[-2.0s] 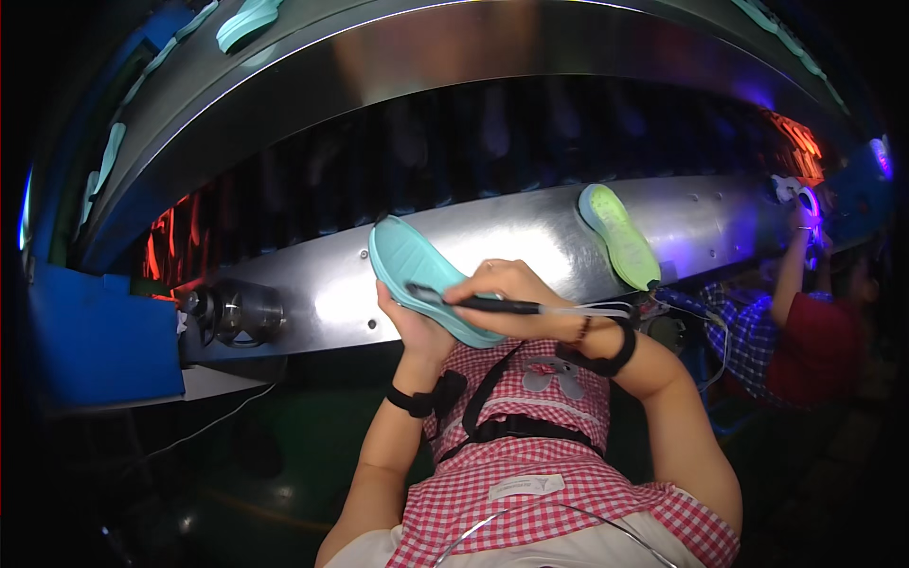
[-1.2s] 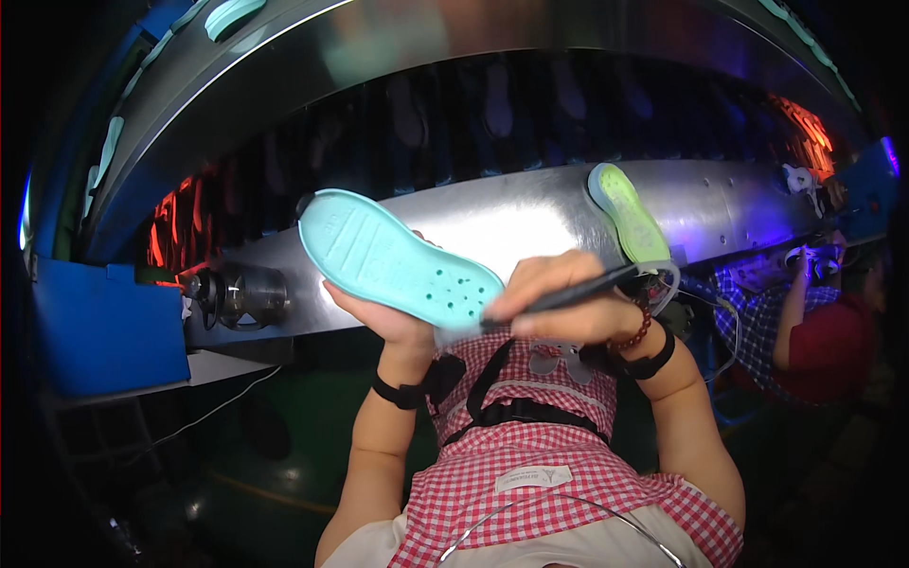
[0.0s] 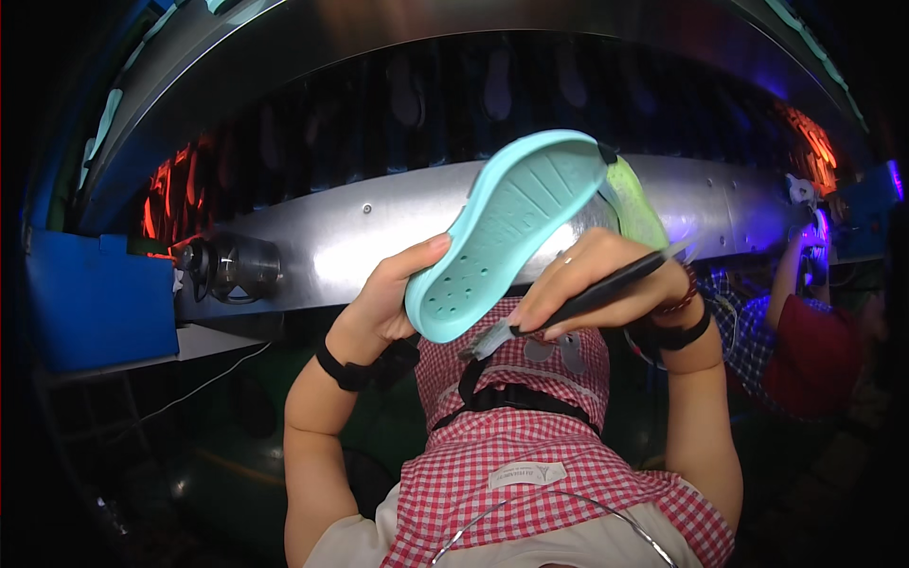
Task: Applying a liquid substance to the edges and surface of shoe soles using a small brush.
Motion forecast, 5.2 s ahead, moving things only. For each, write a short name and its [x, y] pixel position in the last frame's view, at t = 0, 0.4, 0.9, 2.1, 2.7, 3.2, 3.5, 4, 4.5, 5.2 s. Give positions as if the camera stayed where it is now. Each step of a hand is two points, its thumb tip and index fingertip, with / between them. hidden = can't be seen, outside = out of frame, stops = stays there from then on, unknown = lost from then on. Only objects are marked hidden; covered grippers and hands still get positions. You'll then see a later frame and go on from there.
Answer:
black-handled glue brush with tube: [575, 302] [567, 276] [570, 291] [520, 263] [525, 263] [527, 299] [551, 309] [520, 254] [571, 241] [565, 223]
turquoise shoe sole: [504, 231] [483, 273] [404, 254] [368, 214] [401, 165] [492, 219] [489, 268] [461, 238] [354, 201] [111, 106]
left hand: [437, 236]/[482, 234] [418, 254]/[466, 261] [304, 230]/[370, 194] [276, 249]/[364, 171] [329, 231]/[407, 176] [421, 214]/[468, 211] [446, 240]/[474, 248] [410, 234]/[454, 229] [268, 247]/[321, 210] [171, 43]/[170, 46]
right hand: [552, 331]/[530, 316] [565, 303]/[541, 287] [557, 315]/[542, 287] [520, 271]/[505, 256] [503, 285]/[486, 259] [517, 318]/[493, 309] [550, 320]/[517, 316] [533, 267]/[505, 244] [573, 249]/[554, 234] [570, 228]/[561, 210]

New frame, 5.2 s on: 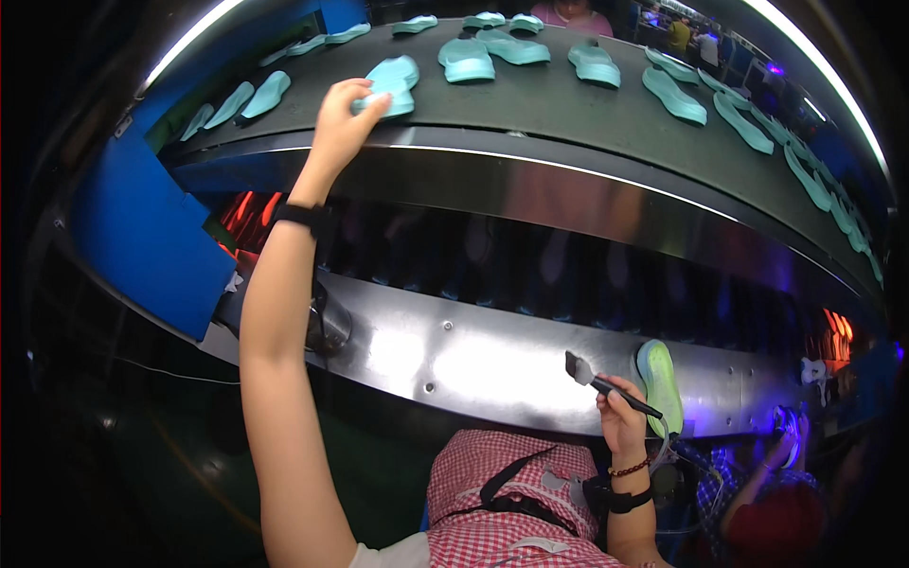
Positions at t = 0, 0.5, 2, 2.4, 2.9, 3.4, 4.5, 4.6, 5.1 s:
black-handled glue brush with tube: [612, 389] [612, 404] [585, 435] [586, 418] [594, 461] [597, 453] [584, 425] [576, 454] [587, 426]
turquoise shoe sole: [389, 87] [417, 352] [490, 365] [497, 350] [578, 389] [552, 417] [503, 391] [498, 376] [493, 367]
left hand: [374, 101]/[367, 100] [383, 357]/[430, 333] [417, 352]/[482, 323] [433, 352]/[494, 321] [527, 379]/[554, 388] [512, 392]/[533, 401] [426, 354]/[494, 338] [414, 347]/[487, 322] [393, 340]/[473, 307]
right hand: [615, 394]/[613, 378] [611, 409]/[610, 394] [567, 448]/[563, 431] [583, 425]/[576, 411] [580, 474]/[570, 459] [596, 466]/[587, 456] [564, 432]/[564, 417] [553, 459]/[550, 444] [579, 436]/[572, 421]

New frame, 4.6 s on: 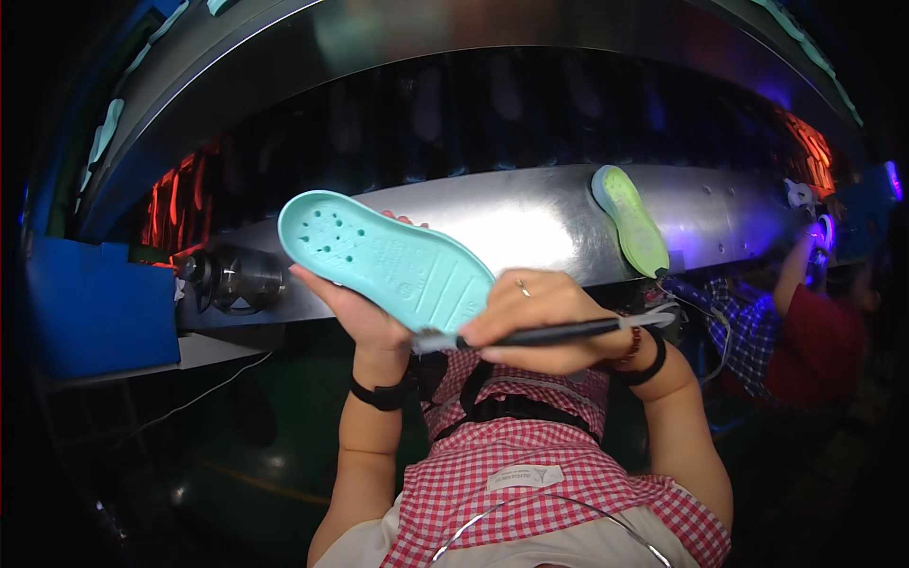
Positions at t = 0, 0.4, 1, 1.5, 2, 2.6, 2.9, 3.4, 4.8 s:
black-handled glue brush with tube: [523, 337] [527, 293] [514, 324] [532, 353] [557, 329] [567, 280] [509, 245] [491, 234] [593, 237]
turquoise shoe sole: [391, 264] [366, 254] [392, 195] [430, 193] [489, 281] [458, 270] [463, 245] [457, 234] [234, 192]
left hand: [294, 271]/[362, 205] [256, 277]/[326, 196] [331, 263]/[397, 205] [342, 229]/[418, 195] [445, 258]/[478, 264] [415, 257]/[447, 256] [431, 245]/[460, 242] [425, 243]/[451, 231] [145, 280]/[192, 206]
right hand: [496, 349]/[480, 333] [522, 309]/[503, 291] [496, 345]/[476, 326] [516, 375]/[501, 359] [556, 340]/[528, 339] [562, 302]/[544, 285] [482, 255]/[476, 258] [467, 239]/[466, 241] [630, 230]/[593, 218]

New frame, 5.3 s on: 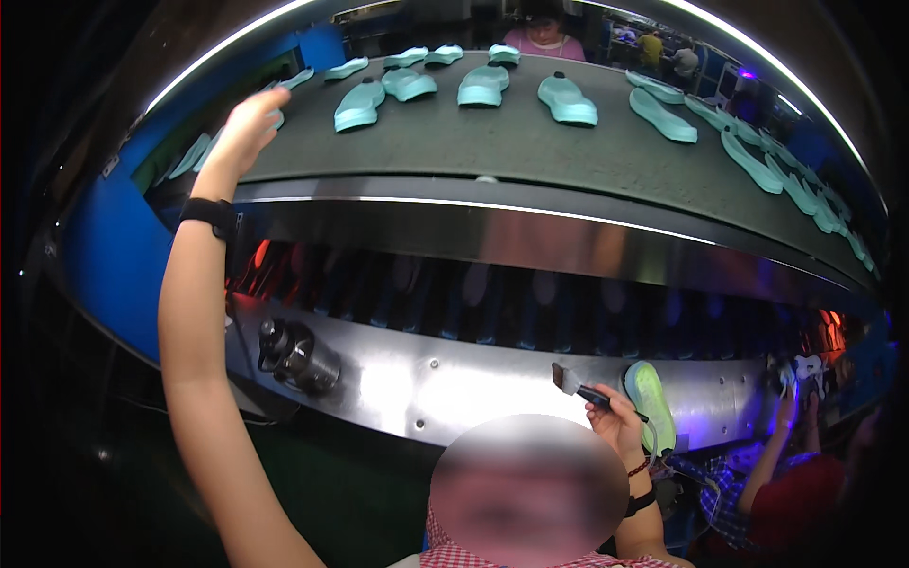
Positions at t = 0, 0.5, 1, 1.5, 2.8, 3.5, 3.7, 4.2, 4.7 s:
black-handled glue brush with tube: [596, 398] [595, 402] [593, 405] [620, 417] [563, 395] [582, 434] [576, 454] [570, 452] [574, 459]
turquoise shoe sole: [359, 104] [369, 90] [437, 80] [529, 107] [533, 428] [530, 417] [502, 401] [487, 391] [531, 379]
turquoise shoe sole: [409, 85] [409, 85] [464, 97] [564, 129] hidden hidden hidden hidden hidden
turquoise shoe sole: [483, 87] [483, 87] [515, 93] [606, 115] hidden hidden hidden hidden hidden
turquoise shoe sole: [567, 99] [567, 99] [567, 103] [648, 126] hidden hidden hidden hidden hidden
left hand: [286, 90]/[282, 89] [370, 117]/[387, 88] [422, 105]/[434, 104] [508, 125]/[506, 124] [488, 398]/[532, 390] [469, 396]/[526, 381] [445, 382]/[505, 366] [408, 378]/[474, 343] [474, 397]/[523, 390]

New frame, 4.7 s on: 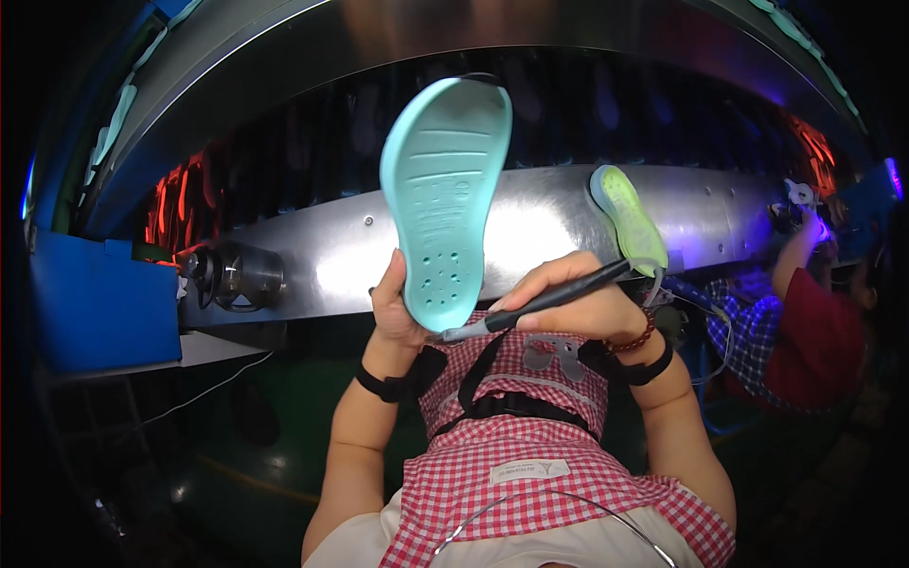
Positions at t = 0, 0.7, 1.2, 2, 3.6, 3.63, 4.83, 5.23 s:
black-handled glue brush with tube: [533, 304] [555, 294] [574, 338] [515, 295] [526, 280] [524, 281] [570, 283] [558, 197]
turquoise shoe sole: [446, 203] [487, 276] [450, 266] [429, 264] [400, 175] [397, 172] [461, 268] [464, 247]
left hand: [381, 249]/[446, 222] [421, 256]/[468, 262] [331, 247]/[398, 242] [340, 246]/[427, 203] [335, 230]/[402, 183] [335, 226]/[405, 182] [426, 254]/[454, 255] [426, 250]/[468, 245]
right hand: [520, 323]/[503, 303] [559, 319]/[535, 305] [567, 359]/[557, 340] [493, 314]/[480, 290] [506, 300]/[489, 278] [507, 308]/[489, 287] [562, 302]/[540, 286] [541, 211]/[533, 197]

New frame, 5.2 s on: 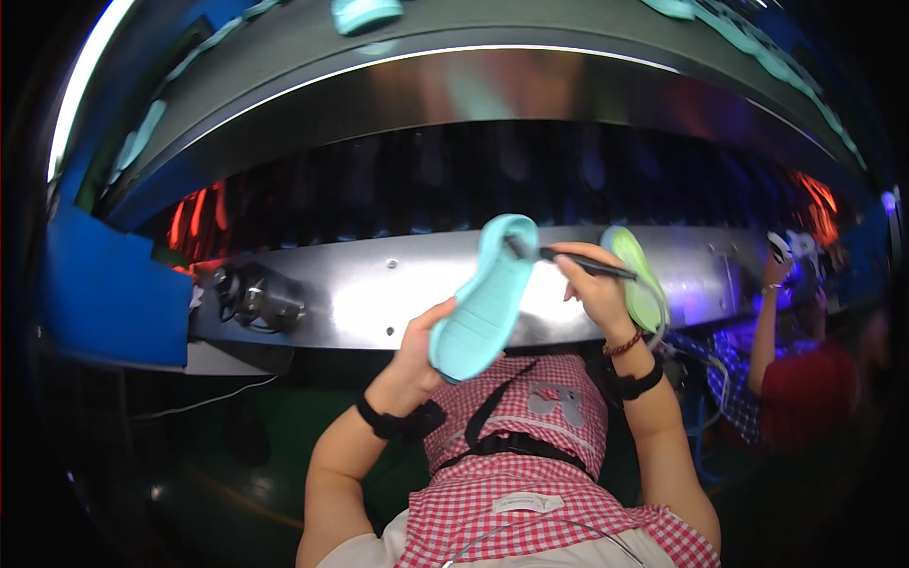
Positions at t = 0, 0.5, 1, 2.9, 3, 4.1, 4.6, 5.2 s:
black-handled glue brush with tube: [571, 258] [593, 289] [586, 303] [536, 341] [548, 328] [536, 339] [570, 349] [576, 327]
turquoise shoe sole: [486, 298] [212, 142] [149, 110] hidden hidden hidden hidden hidden
turquoise shoe sole: [366, 11] [366, 11] [354, 2] [476, 321] [477, 320] [436, 254] [525, 300] [489, 310]
left hand: [450, 298]/[487, 296] [165, 192]/[212, 139] [403, 23]/outside [422, 292]/[483, 275] [423, 290]/[484, 275] [399, 303]/[464, 259] [469, 288]/[507, 296] [407, 298]/[457, 301]
right hand: [555, 270]/[549, 257] [601, 291]/[589, 276] [583, 310]/[581, 287] [524, 340]/[512, 323] [530, 342]/[516, 327] [528, 351]/[517, 335] [563, 371]/[547, 350] [572, 346]/[563, 324]

